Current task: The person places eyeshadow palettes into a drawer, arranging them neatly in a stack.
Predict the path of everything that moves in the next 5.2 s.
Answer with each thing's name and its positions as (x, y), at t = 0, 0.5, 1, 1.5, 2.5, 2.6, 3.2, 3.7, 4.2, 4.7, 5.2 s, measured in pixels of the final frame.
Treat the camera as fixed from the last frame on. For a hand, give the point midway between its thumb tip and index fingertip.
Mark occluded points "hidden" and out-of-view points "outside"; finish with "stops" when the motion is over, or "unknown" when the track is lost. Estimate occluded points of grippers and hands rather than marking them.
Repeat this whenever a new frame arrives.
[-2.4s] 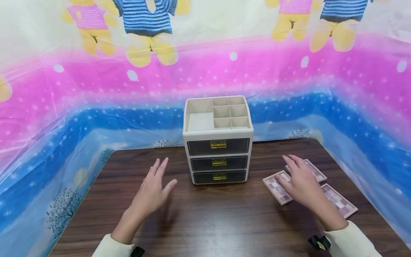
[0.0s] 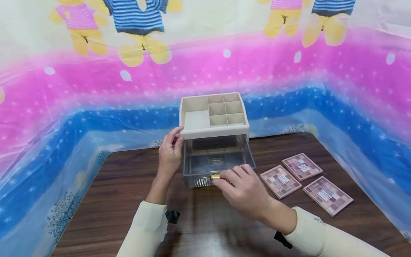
pink eyeshadow palette: (281, 181) (281, 181) (278, 182) (277, 172) (232, 146) (231, 148) (228, 161) stops
pink eyeshadow palette: (328, 196) (328, 196) (328, 196) (328, 196) (328, 196) (328, 196) (328, 196) (325, 197) (325, 196) (314, 183) (302, 170)
right hand: (215, 176) (270, 161) (270, 185) (269, 169) (229, 149) (229, 150) (271, 157) (302, 183) (307, 194) unknown

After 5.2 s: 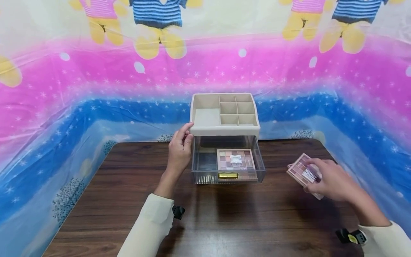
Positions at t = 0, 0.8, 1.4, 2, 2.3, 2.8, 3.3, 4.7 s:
pink eyeshadow palette: (310, 175) (257, 147) (239, 153) (237, 160) stops
pink eyeshadow palette: (307, 173) (307, 173) (307, 173) (307, 173) (307, 173) (306, 173) (306, 174) (271, 145)
right hand: (294, 173) (250, 149) (233, 150) (273, 154) (293, 164) (296, 171) (298, 172) (266, 152)

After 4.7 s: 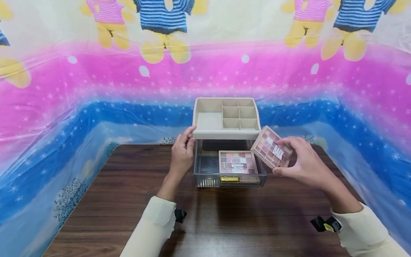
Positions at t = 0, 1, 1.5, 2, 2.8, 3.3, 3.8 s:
clear plastic drawer with gold handle: (229, 164) (229, 164) (229, 164) (229, 165) (230, 164) (229, 158) (228, 154)
pink eyeshadow palette: (272, 149) (236, 158) stops
right hand: (267, 156) (238, 156) (241, 162) (225, 179) (221, 178) (220, 168) (221, 159)

